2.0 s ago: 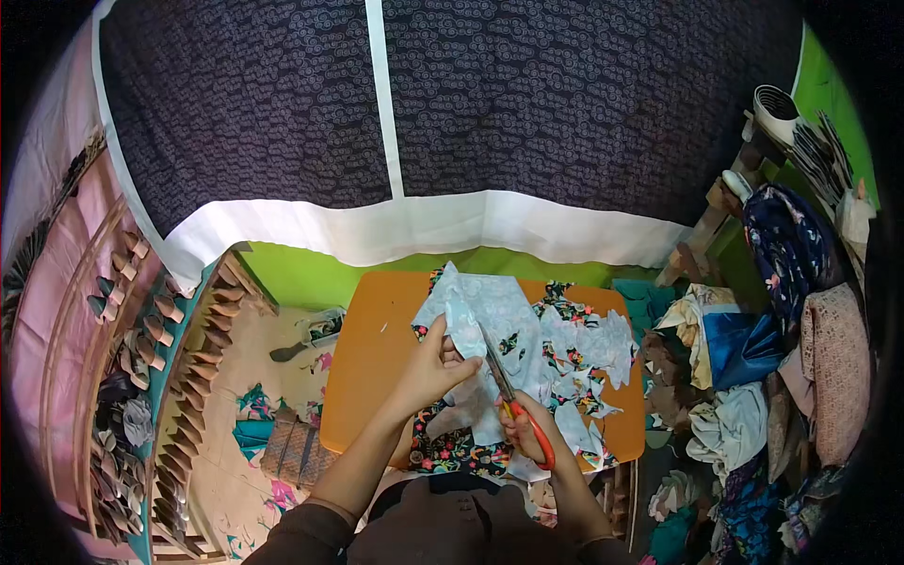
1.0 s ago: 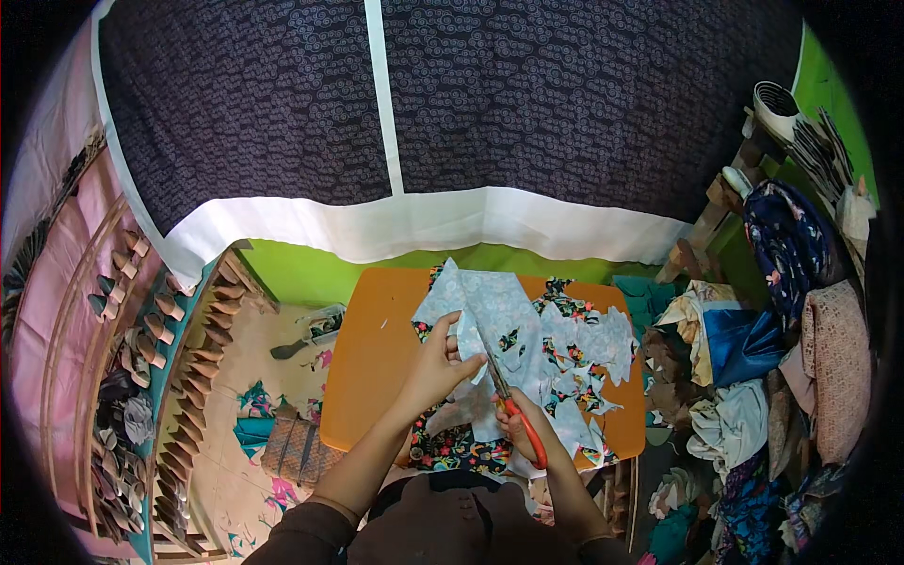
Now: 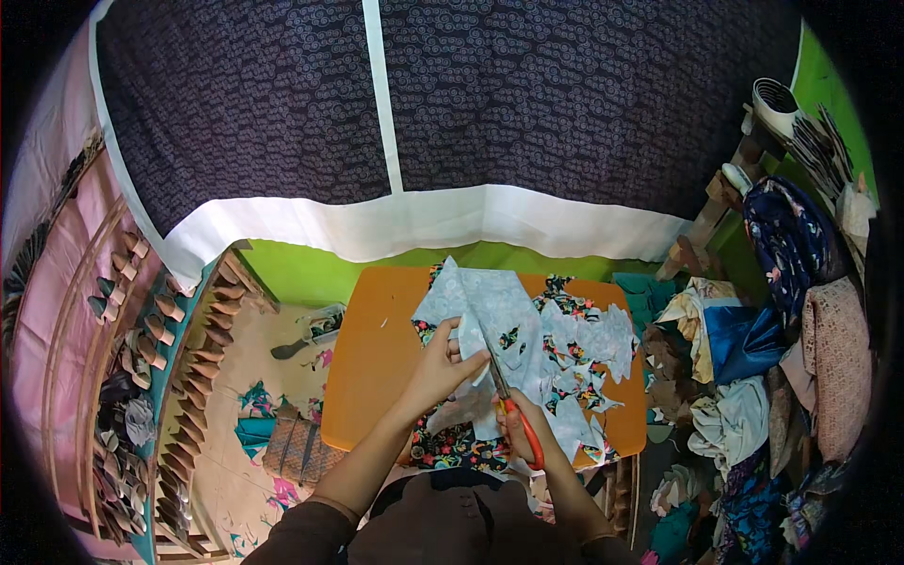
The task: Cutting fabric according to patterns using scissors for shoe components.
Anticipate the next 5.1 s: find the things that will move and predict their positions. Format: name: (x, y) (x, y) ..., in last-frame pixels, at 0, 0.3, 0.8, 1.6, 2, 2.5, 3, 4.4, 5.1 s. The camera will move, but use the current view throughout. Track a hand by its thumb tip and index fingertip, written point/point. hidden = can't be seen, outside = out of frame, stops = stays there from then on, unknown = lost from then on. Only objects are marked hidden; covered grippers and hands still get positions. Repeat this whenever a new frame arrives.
left hand: (488, 357)/(469, 321) (473, 336)/(469, 343) (474, 343)/(468, 354) (474, 346)/(471, 349) (451, 337)/(457, 335) (467, 346)/(468, 325) (473, 351)/(465, 328) (477, 353)/(476, 358) (468, 349)/(464, 348)
right hand: (510, 411)/(494, 402) (504, 418)/(498, 402) (513, 415)/(491, 403) (531, 407)/(497, 398) (534, 397)/(492, 413) (528, 406)/(492, 411) (530, 415)/(500, 412) (509, 422)/(490, 407) (510, 420)/(486, 409)

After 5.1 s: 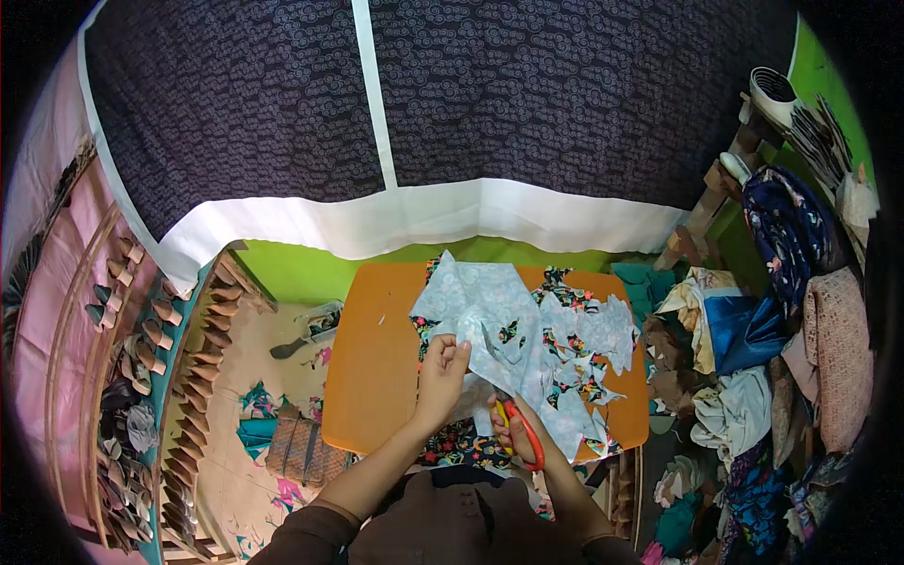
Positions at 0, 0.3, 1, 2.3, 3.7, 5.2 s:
left hand: (469, 345)/(465, 344) (478, 349)/(477, 352) (482, 356)/(479, 362) (483, 354)/(473, 368) (479, 349)/(477, 358) (478, 355)/(471, 340)

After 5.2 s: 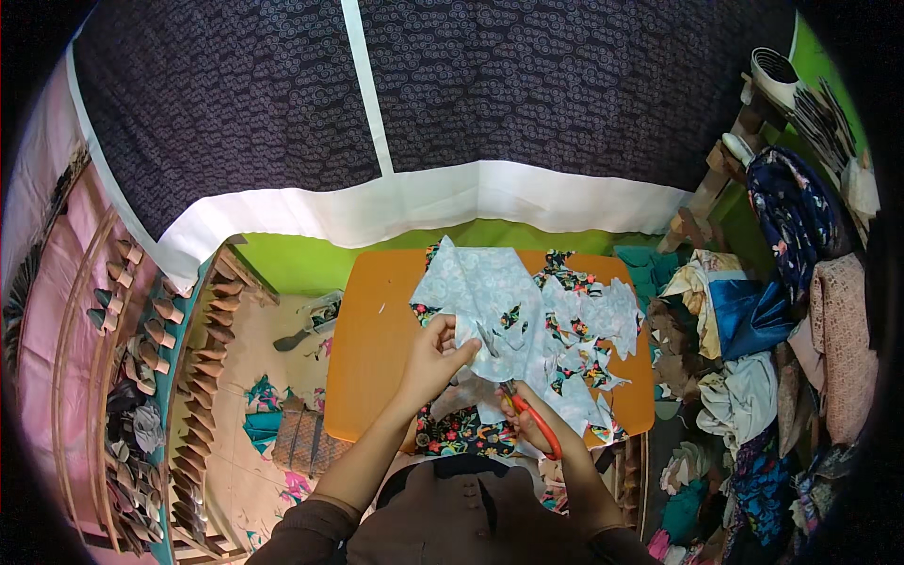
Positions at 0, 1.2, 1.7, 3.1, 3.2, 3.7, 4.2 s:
left hand: (477, 343)/(469, 327) (480, 342)/(480, 337) stops

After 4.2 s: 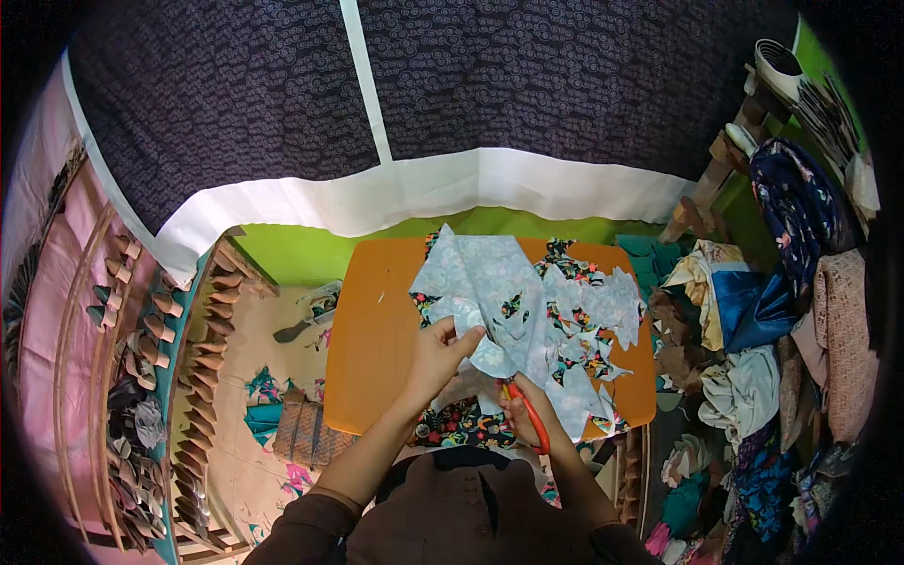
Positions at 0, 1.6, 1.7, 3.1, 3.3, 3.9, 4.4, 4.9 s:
curved pale blue fabric cutout: (486, 352) (485, 366) (485, 367) (485, 376) stops
left hand: (480, 330)/(479, 333) (482, 335)/(472, 348) (483, 337)/(474, 348) (479, 341)/(476, 348) (481, 346)/(476, 354) (480, 354)/(469, 362) stops
right hand: (514, 400)/(497, 379) (518, 404)/(495, 383) (519, 404)/(494, 381) (515, 408)/(503, 389) (512, 406)/(503, 391) (519, 414)/(501, 396) (526, 416)/(505, 402) (530, 414)/(511, 402)

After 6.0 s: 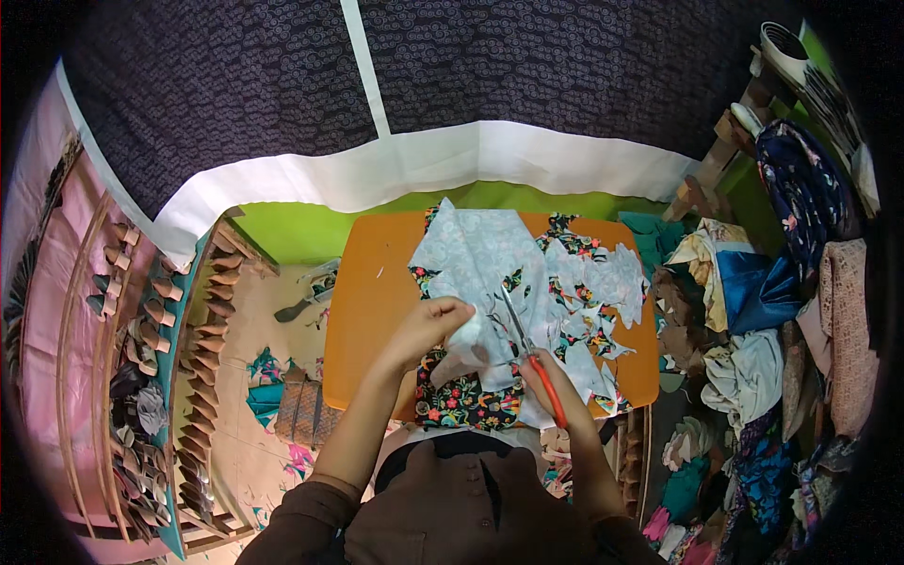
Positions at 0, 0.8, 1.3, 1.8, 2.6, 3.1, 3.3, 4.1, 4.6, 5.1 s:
curved pale blue fabric cutout: (463, 333) (471, 330) (530, 335) (583, 338) (575, 328) stops
left hand: (470, 311)/(471, 324) (457, 298)/(474, 309) (512, 314)/(529, 319) (556, 315)/(570, 321) (513, 315)/(503, 301) (473, 367)/(455, 348) (472, 352)/(465, 350) (458, 316)/(464, 314) (463, 306)/(465, 309) (482, 357)/(473, 355)
right hand: (519, 371)/(528, 358) (538, 365)/(554, 347) (545, 377)/(525, 371) (608, 331)/(601, 324) (592, 324)/(596, 316) (501, 362)/(498, 353) (490, 369)/(483, 375) (487, 347)/(482, 328) (517, 340)/(505, 312) (494, 361)/(498, 351)

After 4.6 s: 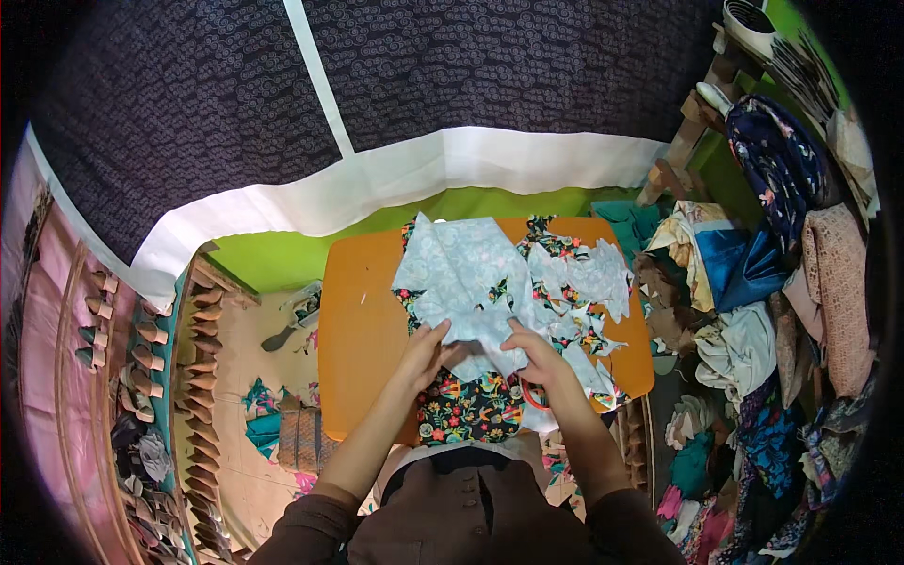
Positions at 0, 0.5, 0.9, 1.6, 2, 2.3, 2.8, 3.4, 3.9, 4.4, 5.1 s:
scissors with red and yellow handles: (531, 379) (531, 379) (536, 363) (542, 358) (592, 351) (600, 350) (564, 396) (562, 400) (537, 398) stops
large floral fabric with pale blue reverse: (465, 294) (466, 302) (463, 302) (463, 306) (467, 305) (464, 309) (467, 315) (469, 317) stops
left hand: (450, 321)/(453, 323) (475, 368)/(465, 366) (479, 386)/(468, 386) (485, 386)/(484, 389) (487, 385)/(486, 386) (496, 386)/(496, 390) (492, 393)/(492, 396) (487, 391)/(488, 395) (498, 391)/(496, 395) (502, 396)/(496, 403) (503, 400)/(501, 405)
right hand: (508, 349)/(492, 321) (488, 371)/(490, 359) (534, 373)/(537, 355) (546, 381)/(553, 349) (600, 362)/(590, 359) (627, 330)/(587, 364) (577, 404)/(558, 409) (578, 406)/(568, 419) (550, 399)/(550, 419) (551, 394)/(534, 418) (545, 386)/(529, 415)

